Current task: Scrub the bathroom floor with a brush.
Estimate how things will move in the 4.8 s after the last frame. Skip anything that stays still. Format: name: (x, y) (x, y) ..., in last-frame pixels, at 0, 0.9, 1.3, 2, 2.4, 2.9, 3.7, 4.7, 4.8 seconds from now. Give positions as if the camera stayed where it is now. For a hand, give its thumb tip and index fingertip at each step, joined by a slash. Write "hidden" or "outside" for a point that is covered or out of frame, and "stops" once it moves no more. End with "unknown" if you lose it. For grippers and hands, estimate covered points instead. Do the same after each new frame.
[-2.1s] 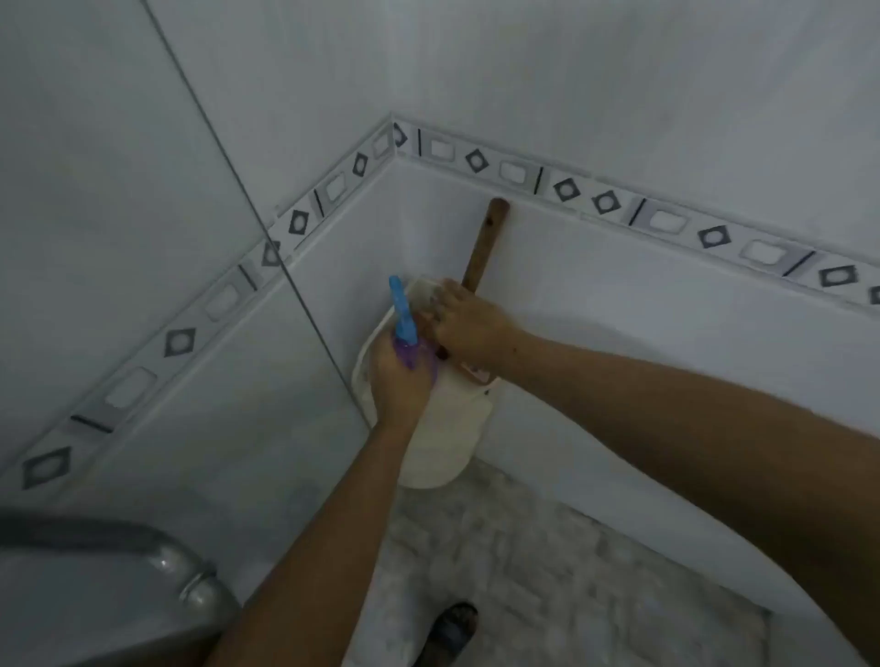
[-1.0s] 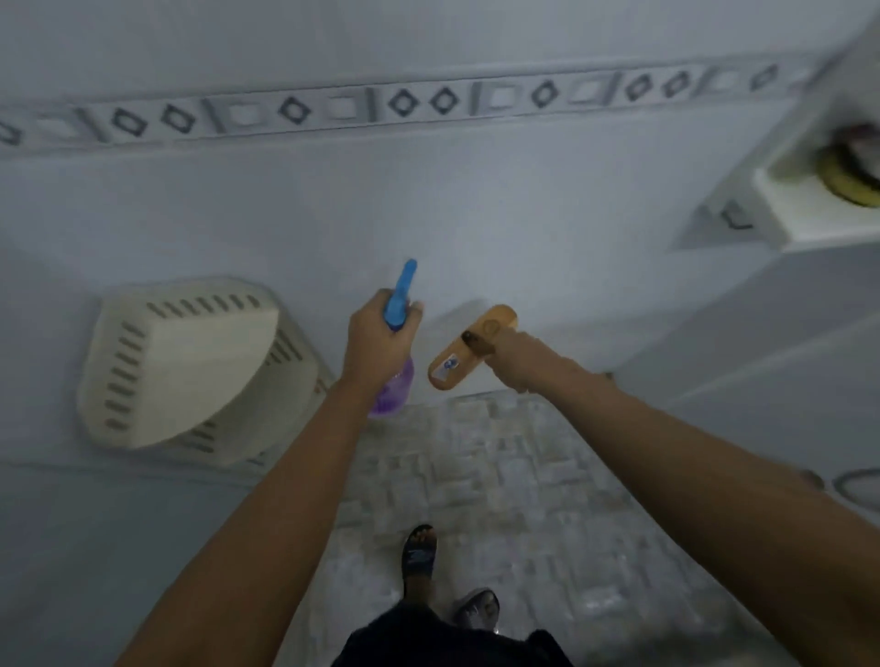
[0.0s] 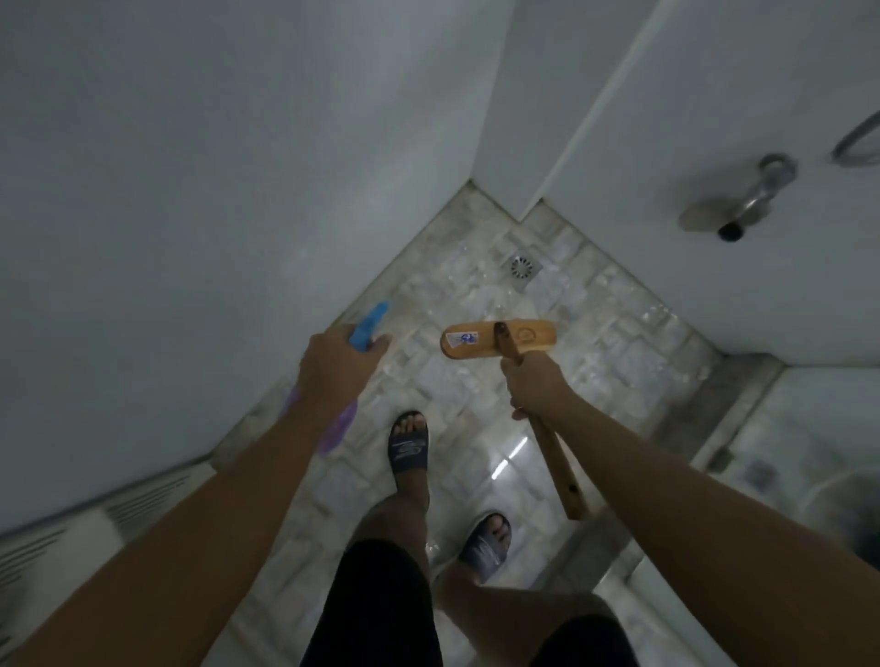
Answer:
purple spray bottle with blue nozzle: (337, 382) (363, 371) (350, 375) (342, 373) (335, 374) (364, 358) (384, 322) stops
wooden scrub brush: (516, 364) (451, 354) (407, 311) (386, 312) (405, 340) (441, 343) (487, 344) (466, 288) (468, 289)
left hand: (384, 339)/(366, 358) (379, 344)/(371, 359) (359, 349)/(352, 363) (344, 346)/(342, 354) (335, 346)/(334, 349) (387, 329)/(375, 338) (404, 298)/(394, 302) stops
right hand: (505, 362)/(504, 381) (449, 353)/(451, 351) (401, 307)/(409, 309) (382, 312)/(389, 316) (399, 338)/(403, 336) (438, 341)/(442, 348) (484, 343)/(488, 355) (463, 284)/(467, 295) (466, 285)/(469, 297)

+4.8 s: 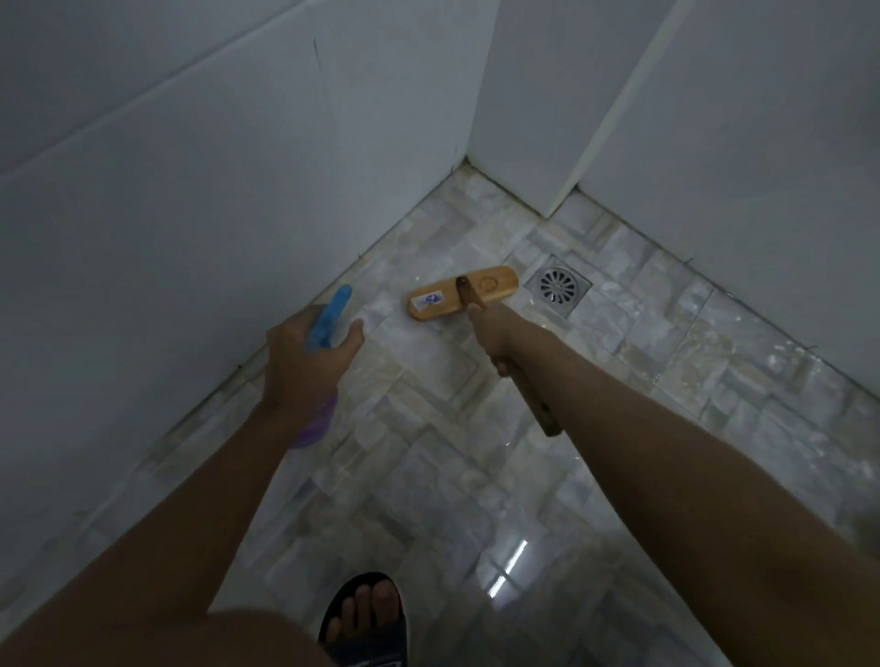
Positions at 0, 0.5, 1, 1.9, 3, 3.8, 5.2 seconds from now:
purple spray bottle with blue nozzle: (318, 369) (353, 291) (344, 291) (336, 290) (248, 427) (226, 460) (203, 472)
wooden scrub brush: (477, 311) (498, 276) (497, 247) (485, 221) (443, 319) (336, 326) (313, 358)
left hand: (358, 321)/(333, 341) (394, 248)/(372, 273) (366, 245)/(354, 268) (355, 237)/(348, 263) (286, 372)/(262, 409) (254, 405)/(241, 426) (218, 412)/(214, 432)
right hand: (475, 301)/(479, 328) (495, 266)/(497, 297) (492, 239)/(498, 267) (481, 220)/(502, 246) (435, 319)/(456, 335) (326, 325)/(349, 333) (302, 358)/(322, 366)

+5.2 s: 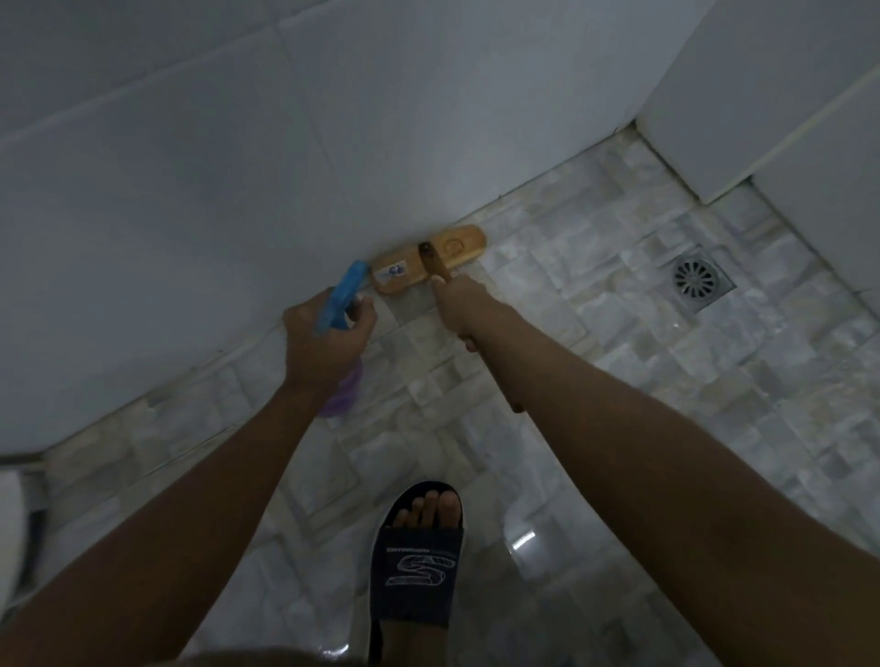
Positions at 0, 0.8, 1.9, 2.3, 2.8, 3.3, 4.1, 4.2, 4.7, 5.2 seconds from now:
purple spray bottle with blue nozzle: (338, 344) (505, 402) (493, 387) (478, 380) (479, 378) (483, 382) (490, 373) (497, 362) (620, 286) (630, 206)
wooden scrub brush: (441, 278) (701, 500) (620, 454) (609, 478) (613, 509) (617, 372) (623, 389) (659, 429) (731, 414) (730, 410)
left hand: (362, 296)/(354, 312) (570, 397)/(547, 410) (537, 358)/(519, 374) (515, 345)/(503, 354) (508, 338)/(494, 356) (519, 346)/(504, 359) (539, 337)/(518, 351) (554, 335)/(535, 343) (674, 295)/(652, 288) (688, 194)/(657, 201)
right hand: (435, 274)/(444, 289) (698, 492)/(681, 528) (620, 444)/(607, 466) (607, 474)/(595, 494) (605, 511)/(598, 539) (616, 377)/(605, 392) (620, 383)/(611, 410) (658, 420)/(636, 449) (736, 404)/(707, 429) (727, 402)/(700, 427)

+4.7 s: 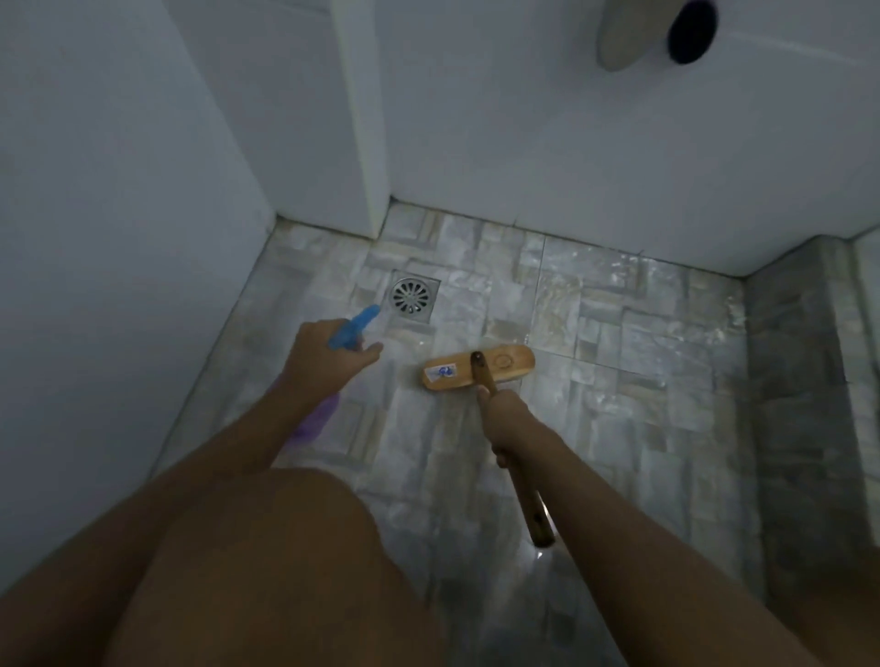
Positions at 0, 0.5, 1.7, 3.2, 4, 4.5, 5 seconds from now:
purple spray bottle with blue nozzle: (327, 377) (291, 308) (277, 303) (269, 301) (372, 289) (369, 280) (373, 276)
wooden scrub brush: (487, 391) (482, 389) (408, 321) (418, 214) (495, 336) (508, 305) (506, 319)
left hand: (374, 347)/(352, 359) (325, 269)/(310, 288) (294, 263)/(291, 282) (288, 260)/(285, 276) (428, 274)/(407, 290) (400, 242)/(388, 260) (402, 240)/(391, 256)
right hand: (481, 384)/(484, 412) (474, 388)/(477, 416) (400, 321)/(404, 342) (423, 233)/(409, 231) (489, 329)/(486, 359) (504, 304)/(502, 319) (500, 317)/(504, 348)

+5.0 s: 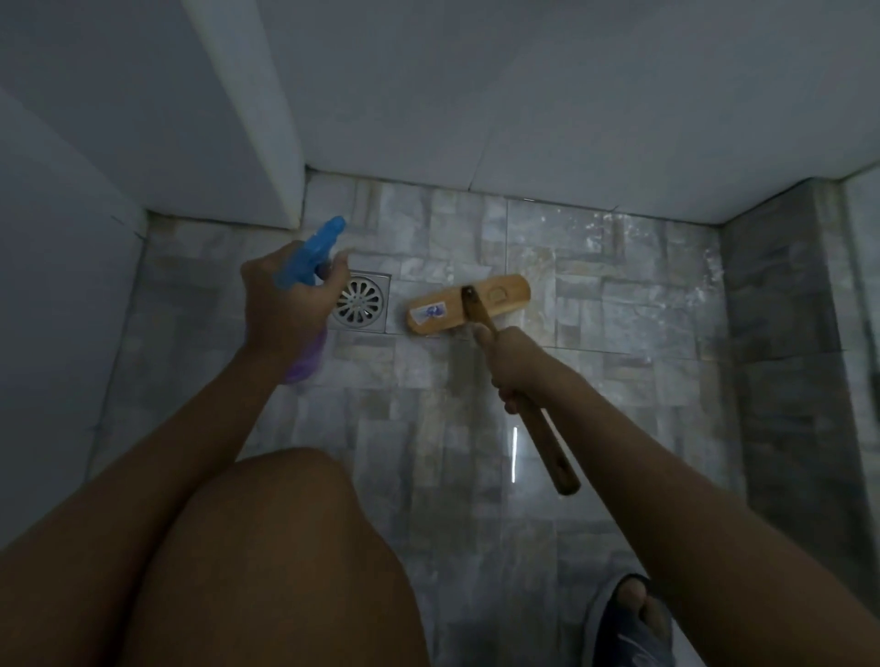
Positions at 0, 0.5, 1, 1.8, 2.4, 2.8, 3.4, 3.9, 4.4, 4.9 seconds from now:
purple spray bottle with blue nozzle: (305, 303) (302, 307) (305, 311) (58, 515) (49, 522) (51, 516) (39, 605) outside outside outside
wooden scrub brush: (483, 326) (454, 334) (434, 234) (260, 322) (186, 285) (306, 326) (263, 415) (134, 453) (214, 525) (274, 570)
left hand: (336, 249)/(324, 271) (335, 252)/(326, 275) (342, 259)/(330, 277) (79, 429)/(72, 462) (74, 429)/(70, 461) (72, 423)/(72, 456) (57, 516)/(53, 542) outside outside outside
right hand: (475, 325)/(483, 359) (445, 331)/(445, 367) (432, 249)/(427, 254) (246, 324)/(270, 333) (212, 312)/(206, 285) (304, 334)/(348, 342) (258, 428)/(291, 427) (116, 468)/(170, 455) (201, 541)/(255, 523) (272, 590)/(321, 578)

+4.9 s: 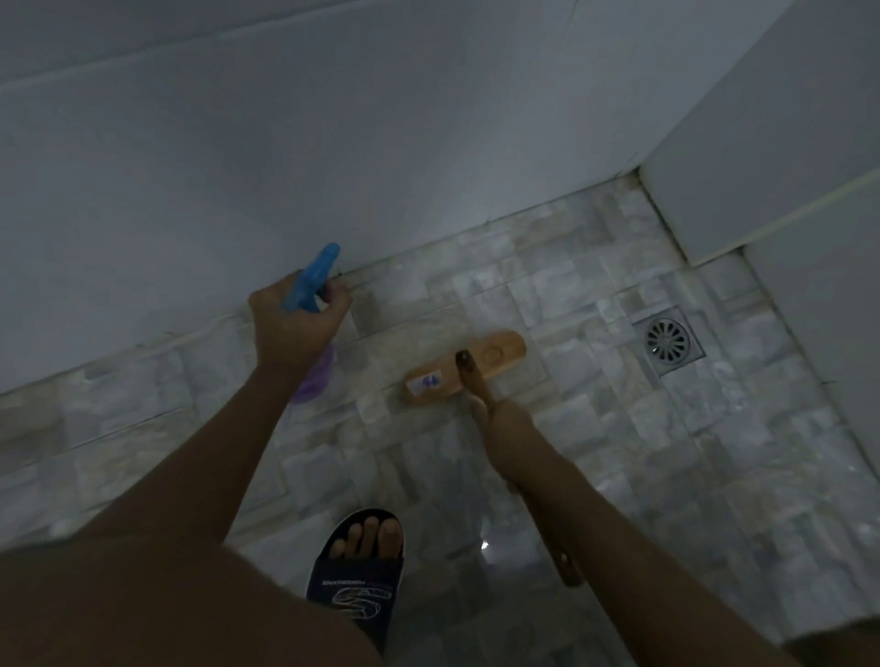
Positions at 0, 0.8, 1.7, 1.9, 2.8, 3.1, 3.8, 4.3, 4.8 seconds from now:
purple spray bottle with blue nozzle: (309, 327) (327, 315) (693, 426) (720, 474) (775, 407) (780, 410) (771, 394) (772, 393) (766, 388)
wooden scrub brush: (477, 389) (461, 328) (731, 597) outside (840, 536) (786, 560) (844, 575) outside outside
left hand: (331, 279)/(323, 298) (362, 262)/(352, 279) (755, 457)/(732, 446) (764, 532)/(744, 515) (845, 428)/(815, 420) (853, 449)/(815, 433) (847, 408)/(810, 403) (844, 409)/(809, 402) (837, 400)/(802, 397)
right hand: (472, 395)/(479, 428) (456, 328)/(460, 358) (739, 589)/(694, 599) (718, 666)/outside (859, 535)/(806, 535) (794, 553)/(743, 562) (850, 564)/(803, 578) outside/(864, 506) (867, 503)/(859, 497)

